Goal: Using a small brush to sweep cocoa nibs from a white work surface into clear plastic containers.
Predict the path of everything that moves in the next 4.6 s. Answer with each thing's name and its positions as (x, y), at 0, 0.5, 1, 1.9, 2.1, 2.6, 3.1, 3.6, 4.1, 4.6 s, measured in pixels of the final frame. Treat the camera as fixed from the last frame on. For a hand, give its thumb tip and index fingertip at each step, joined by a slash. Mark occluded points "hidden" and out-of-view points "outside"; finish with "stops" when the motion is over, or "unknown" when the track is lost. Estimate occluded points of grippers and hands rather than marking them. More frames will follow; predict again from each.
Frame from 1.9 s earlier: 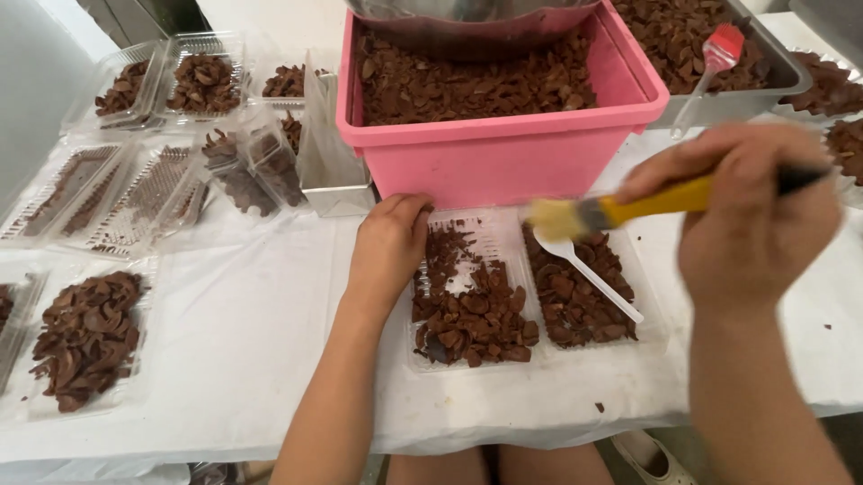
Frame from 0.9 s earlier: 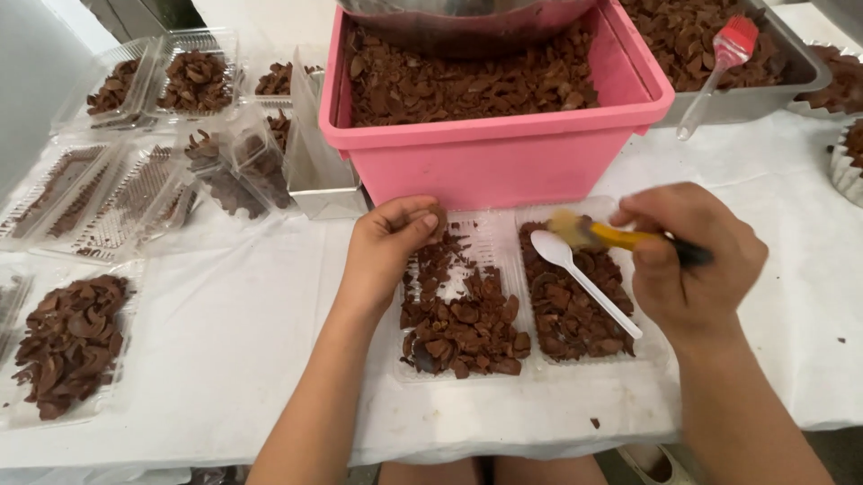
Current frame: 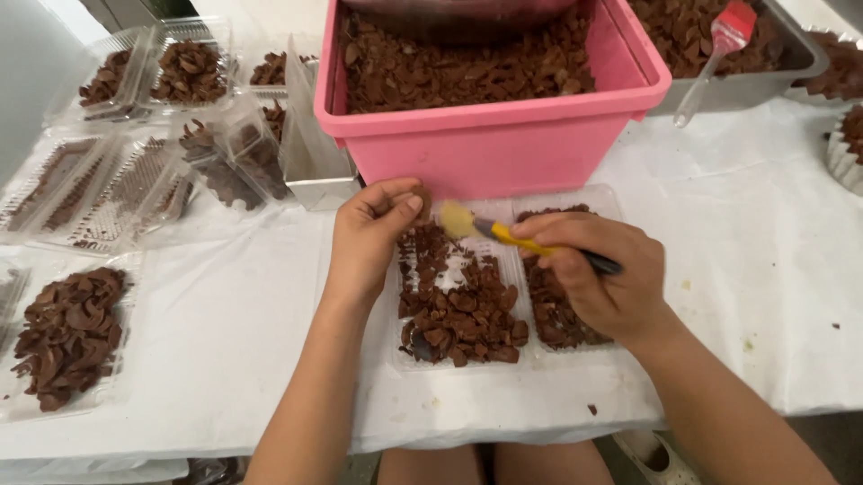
yellow-handled brush: (523, 240) (574, 215) (568, 219) (560, 226) (562, 226) (555, 228) (537, 204) (517, 235) (571, 197) (566, 198)
left hand: (418, 202)/(416, 183) (443, 226)/(446, 205) (439, 251)/(448, 230) (428, 245)/(426, 240) (442, 269)/(434, 237) (438, 247)/(442, 235) (428, 212)/(428, 196) (413, 205)/(411, 186) (454, 248)/(464, 234) (423, 283)/(415, 255)
right hand: (559, 247)/(533, 237) (623, 210)/(589, 215) (606, 209)/(581, 214) (586, 214)/(569, 220) (587, 216)/(569, 218) (575, 219)/(559, 219) (579, 225)/(559, 201) (542, 246)/(516, 230) (605, 202)/(582, 189) (592, 202)/(571, 188)

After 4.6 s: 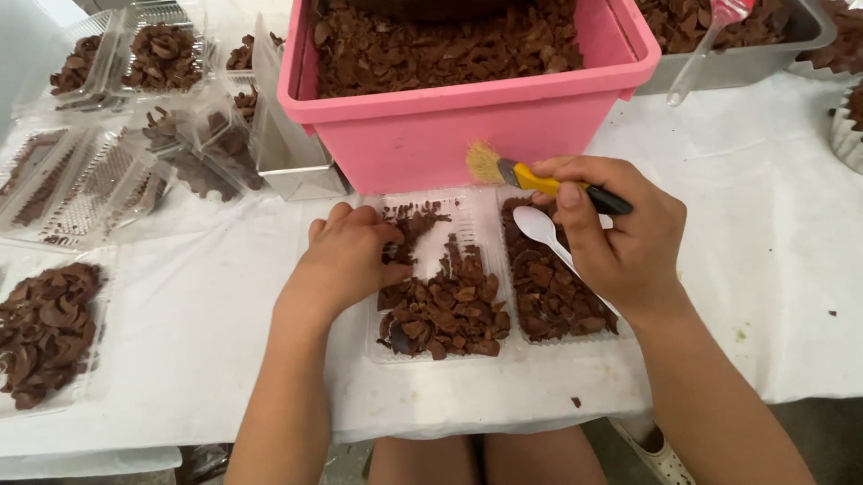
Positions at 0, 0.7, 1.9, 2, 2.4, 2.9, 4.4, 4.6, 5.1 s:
yellow-handled brush: (543, 183) (524, 201) (544, 182) (531, 194) (473, 224) (496, 206) (508, 206) (488, 239) (512, 208)
left hand: (407, 273)/(400, 244) (411, 215)/(416, 207) (430, 257)/(445, 247) (404, 241)/(409, 219) (412, 246)/(405, 223) (443, 245)/(418, 206) (398, 186)/(396, 174) (401, 190)/(401, 177) (447, 259)/(455, 251)
right hand: (569, 188)/(550, 173) (552, 201)/(532, 186) (577, 181)/(565, 174) (551, 191)/(541, 182) (481, 241)/(466, 219) (515, 214)/(498, 201) (566, 225)/(535, 205) (523, 232)/(505, 227) (539, 203)/(525, 196)

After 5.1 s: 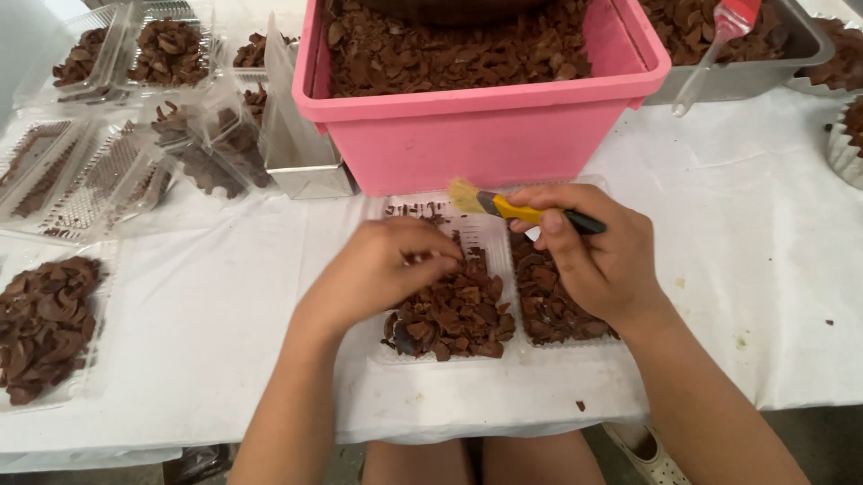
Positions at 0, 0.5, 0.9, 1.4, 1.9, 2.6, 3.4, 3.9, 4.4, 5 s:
yellow-handled brush: (522, 212) (481, 228) (504, 217) (513, 213) (516, 217) (609, 201) (648, 191) (613, 220) (613, 272) (611, 279)
left hand: (454, 261)/(463, 253) (410, 252)/(406, 248) (419, 249)/(424, 223) (426, 216)/(432, 203) (412, 193)/(412, 179) (453, 280)/(468, 269) (411, 236)/(438, 187) (363, 206)/(375, 194) (386, 206)/(372, 211) (374, 211)/(382, 200)
right hand: (549, 208)/(534, 200) (494, 240)/(483, 223) (525, 222)/(509, 213) (539, 216)/(522, 207) (568, 239)/(537, 224) (663, 176)/(636, 175) (683, 152)/(661, 155) (631, 222)/(595, 223) (591, 274)/(607, 298) (591, 202)/(592, 208)

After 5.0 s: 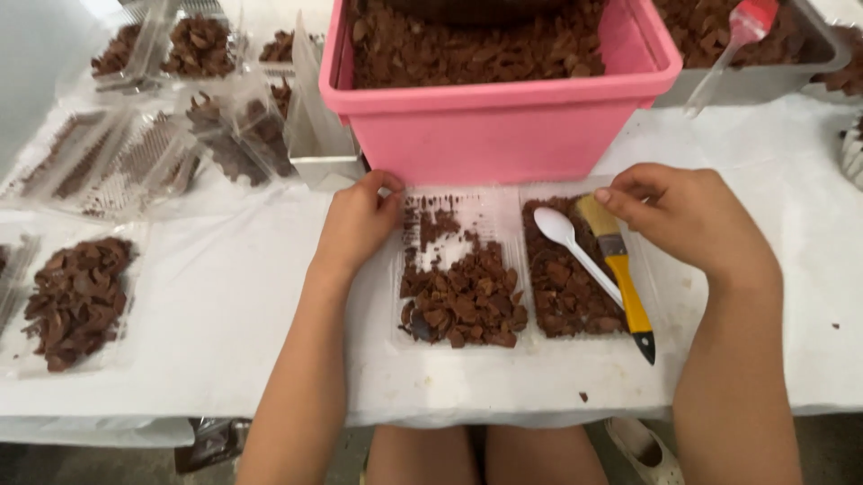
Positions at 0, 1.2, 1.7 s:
left hand: (391, 202)/(399, 192) (337, 151)/(315, 119) (316, 155)/(297, 132)

